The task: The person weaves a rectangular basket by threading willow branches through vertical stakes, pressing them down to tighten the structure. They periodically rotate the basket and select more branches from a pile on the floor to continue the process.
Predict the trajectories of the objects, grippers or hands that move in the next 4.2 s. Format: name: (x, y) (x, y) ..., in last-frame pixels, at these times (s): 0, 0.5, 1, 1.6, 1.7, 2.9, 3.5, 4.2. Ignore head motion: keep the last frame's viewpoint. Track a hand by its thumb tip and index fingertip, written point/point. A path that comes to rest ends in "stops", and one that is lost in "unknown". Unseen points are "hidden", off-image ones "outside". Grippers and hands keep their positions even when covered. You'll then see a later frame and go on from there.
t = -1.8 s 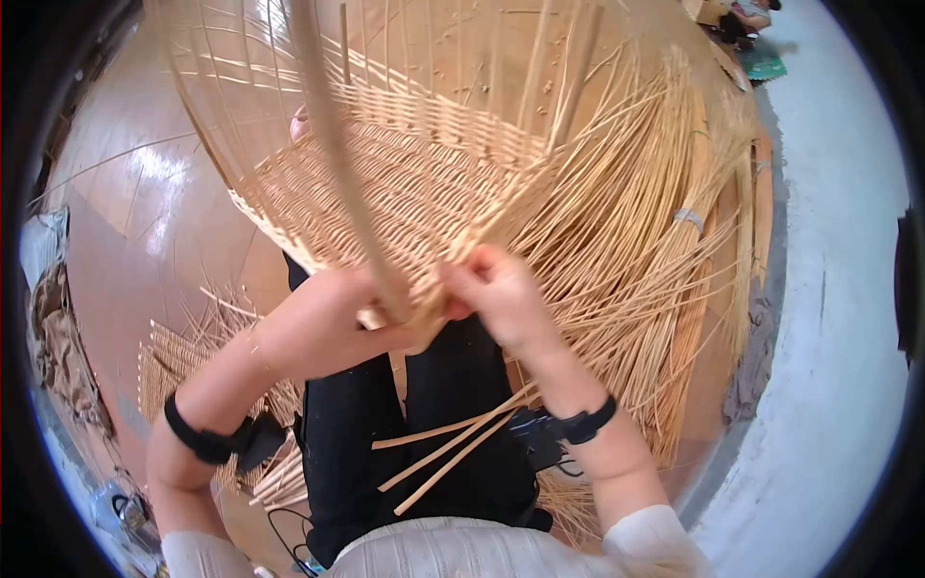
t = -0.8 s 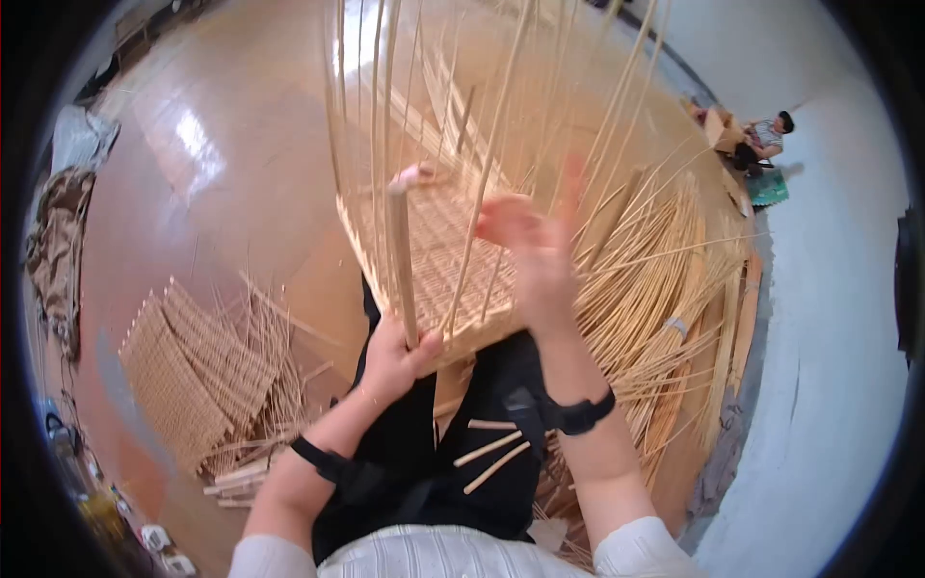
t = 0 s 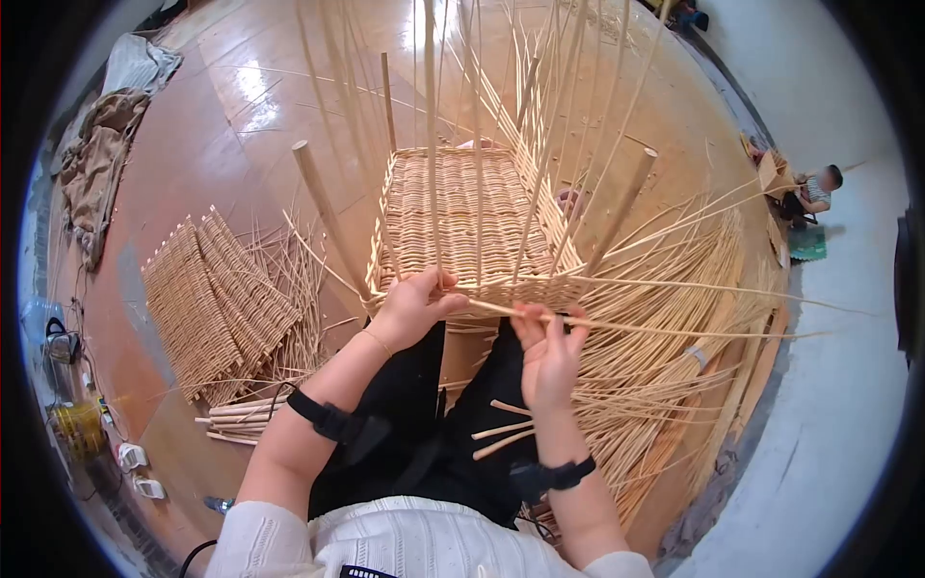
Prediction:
rectangular wicker basket: (465, 224) (448, 217) (465, 218) (462, 220) (462, 217) (459, 219) (433, 238) (518, 186)
single willow branch: (636, 329) (523, 63) (633, 290) (664, 293) (692, 249) (659, 299) hidden hidden
loose bunch of willow branches: (600, 405) (600, 405) (600, 405) (600, 405) (600, 405) (600, 405) (631, 413) (657, 409)
left hand: (462, 300)/(450, 288) (454, 274)/(442, 290) (465, 274)/(442, 290) (523, 278)/(508, 272) (523, 274)/(507, 277) (400, 252)/(411, 264) (352, 293)/(350, 277) (614, 331)/(616, 313)
right hand: (558, 316)/(569, 304) (494, 146)/(516, 75) (611, 289)/(641, 282) (623, 286)/(640, 274) (615, 271)/(634, 245) (548, 295)/(548, 284) (605, 409)/(598, 405) (645, 400)/(639, 397)

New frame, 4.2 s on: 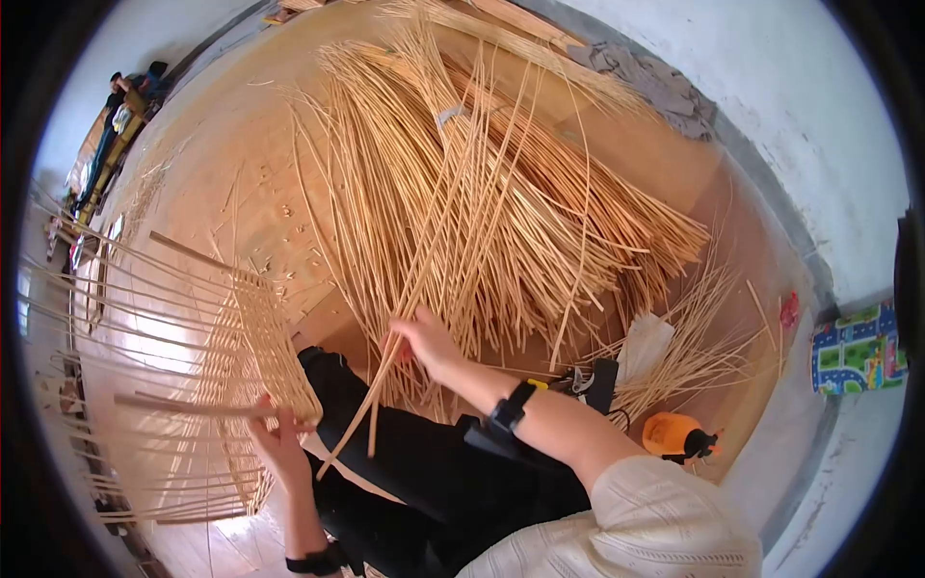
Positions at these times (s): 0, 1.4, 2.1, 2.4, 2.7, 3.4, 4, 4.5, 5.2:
rectangular wicker basket: (238, 390) (265, 404) (265, 404) (265, 404) (265, 404) (265, 404) (265, 404) (265, 404) (263, 417)
single willow branch: hidden hidden hidden hidden hidden (437, 452) (443, 451) (322, 499) (264, 438)
loose bunch of willow branches: (426, 275) (361, 240) (371, 401) (393, 411) (399, 405) (371, 422) (343, 440) (314, 438) (314, 438)
left hand: (284, 409)/(270, 402) (354, 417)/(372, 415) (314, 489)/(375, 466) (384, 504)/(394, 479) (385, 479)/(398, 479) (374, 486)/(372, 476) (339, 518)/(340, 487) (273, 493)/(286, 491) (247, 512)/(224, 505)
right hand: (394, 318)/(394, 321) (479, 247)/(480, 251) (396, 370)/(378, 344) (421, 399)/(406, 373) (418, 394)/(404, 375) (439, 420)/(452, 445) (425, 486)/(446, 504) (298, 489)/(301, 490) (263, 439)/(266, 443)

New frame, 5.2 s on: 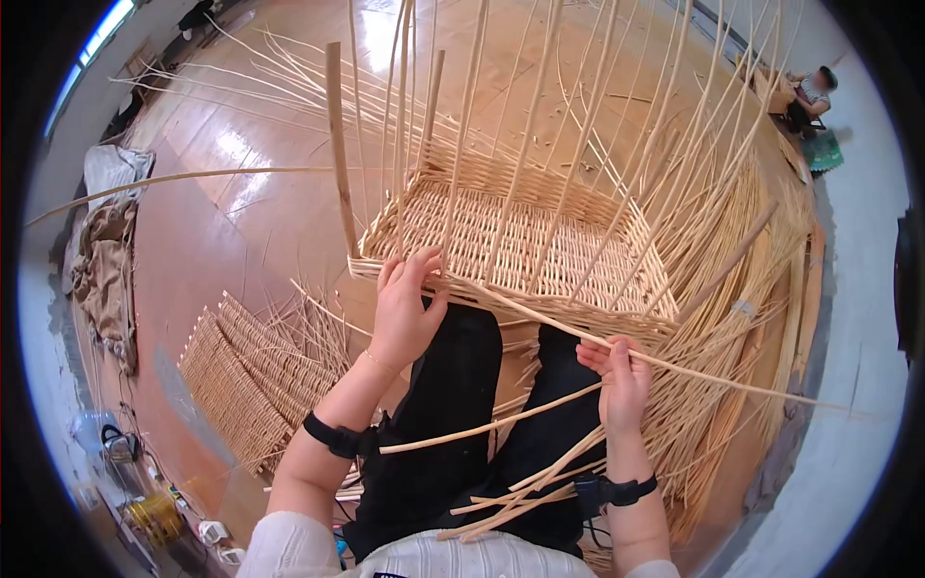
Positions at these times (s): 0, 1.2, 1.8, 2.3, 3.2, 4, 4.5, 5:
rectangular wicker basket: (513, 246) (501, 234) (508, 239) (497, 234) (504, 235) (517, 239) (510, 227) (501, 230)
single willow branch: (643, 357) (576, 151) (711, 318) (695, 317) (637, 179) (733, 367) (714, 292) (720, 333)
left hand: (440, 291)/(438, 251) (501, 275)/(478, 285) (527, 278)/(484, 283) (550, 298)/(541, 291) (555, 285)/(531, 294) (565, 264)/(542, 252) (626, 318)/(599, 318) (601, 311)/(579, 303)
right hand: (624, 342)/(608, 339) (539, 159)/(569, 93) (671, 329)/(647, 323) (654, 318)/(631, 314) (625, 166)/(676, 118) (692, 358)/(673, 349) (714, 302)/(731, 273) (700, 318)/(711, 313)

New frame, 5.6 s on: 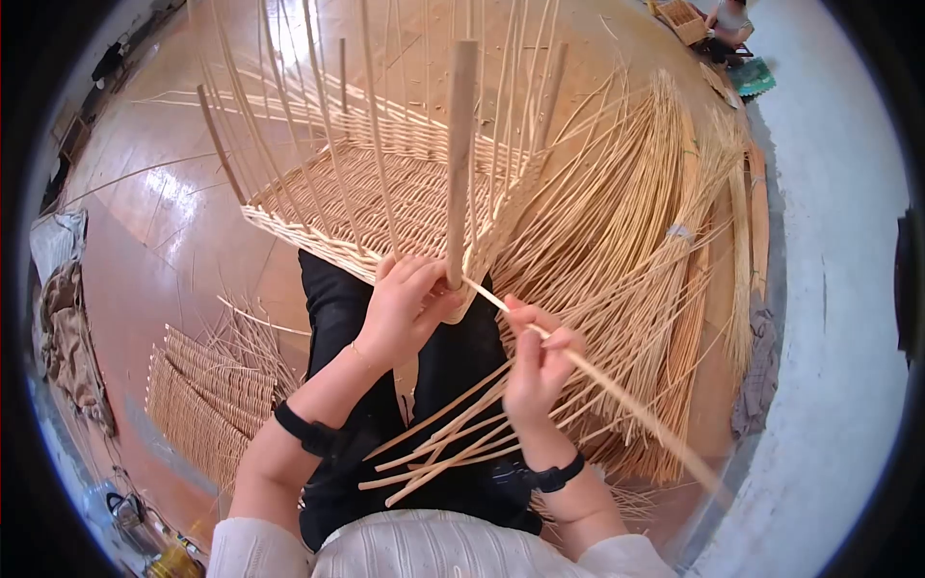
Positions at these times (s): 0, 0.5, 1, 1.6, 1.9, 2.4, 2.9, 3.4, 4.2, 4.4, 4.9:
rectangular wicker basket: (383, 195) (396, 212) (366, 224) (365, 234) (369, 220) (360, 224) stops
single willow branch: (593, 373) (509, 209) (473, 215) (200, 260) (457, 235) (487, 223) (282, 219) (507, 309) (559, 193) (362, 160) (449, 91)
left hand: (454, 300)/(453, 275) (327, 328)/(325, 300) (290, 361)/(279, 341) (329, 321)/(343, 329) (316, 317)/(325, 322) (279, 329)/(274, 325) (356, 283)/(352, 296) (356, 268)/(340, 299) (429, 264)/(411, 266) (422, 259)/(407, 269) (423, 250)/(408, 266)
right hand: (529, 330)/(545, 334) (421, 253)/(421, 261) (431, 242)/(435, 238) (256, 250)/(235, 225) (411, 261)/(460, 210) (422, 273)/(461, 227) (296, 218)/(279, 171) (431, 310)/(437, 297) (500, 226)/(513, 216) (406, 220)/(381, 170) (379, 168)/(375, 65)

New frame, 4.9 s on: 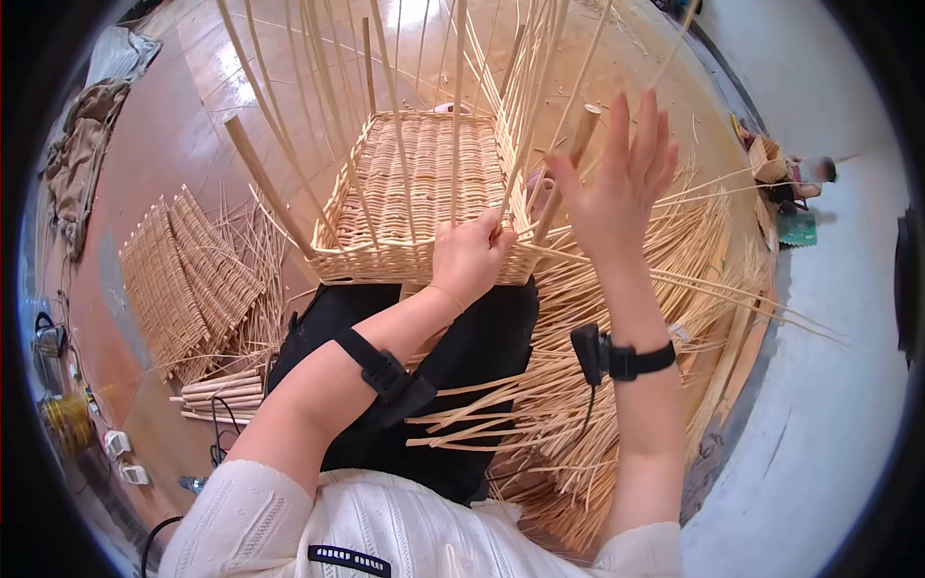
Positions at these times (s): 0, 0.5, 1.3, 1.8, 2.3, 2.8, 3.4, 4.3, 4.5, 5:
rectangular wicker basket: (426, 188) (422, 187) (426, 207) (473, 166) (480, 200) stops
single willow branch: (636, 130) (648, 283) hidden hidden hidden hidden hidden hidden hidden hidden
loose bunch of willow branches: (571, 390) (571, 390) (571, 390) (561, 389) (531, 404) (566, 412) (582, 407) stops
left hand: (515, 232)/(494, 238) (493, 262)/(491, 247) (338, 277)/(336, 270) (592, 254)/(582, 250) (541, 344)/(548, 328) (502, 450)/(531, 430) (494, 295)/(506, 292) (468, 282)/(474, 280) (468, 286)/(473, 281) (464, 293)/(470, 288)
right hand: (548, 147)/(613, 83) (536, 251)/(549, 233) (422, 278)/(427, 256) (568, 403)/(560, 396) (555, 429)/(540, 435) (588, 409)/(582, 405) (553, 333)/(550, 338) (559, 318)/(565, 324) (541, 325)/(543, 330) (561, 339)/(562, 346)

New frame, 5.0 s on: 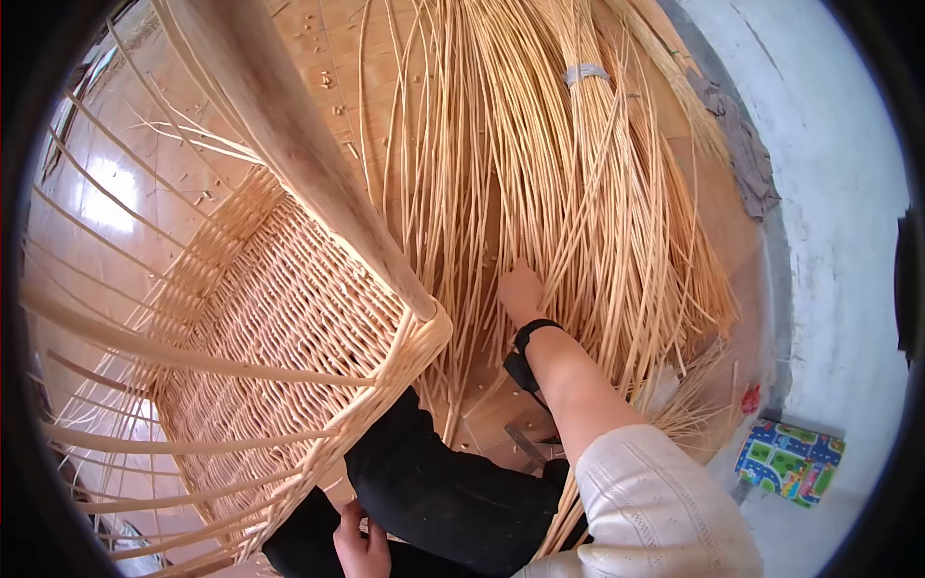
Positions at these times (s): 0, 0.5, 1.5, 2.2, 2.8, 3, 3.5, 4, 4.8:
small bunch of willow branches: hidden (489, 222) (518, 254) (544, 254) (636, 342) (662, 401) (792, 461) (833, 498) outside
left hand: (377, 517)/(372, 499) (373, 518)/(372, 507) (509, 340)/(494, 327) (503, 370)/(498, 364) (586, 496)/(591, 491) (563, 575)/(563, 567) outside outside outside
right hand: (505, 273)/(517, 270) (476, 276)/(490, 274) (496, 299)/(480, 291) (540, 261)/(527, 271) (585, 389)/(560, 388) (604, 430)/(596, 436) (831, 394)/(815, 390) unknown

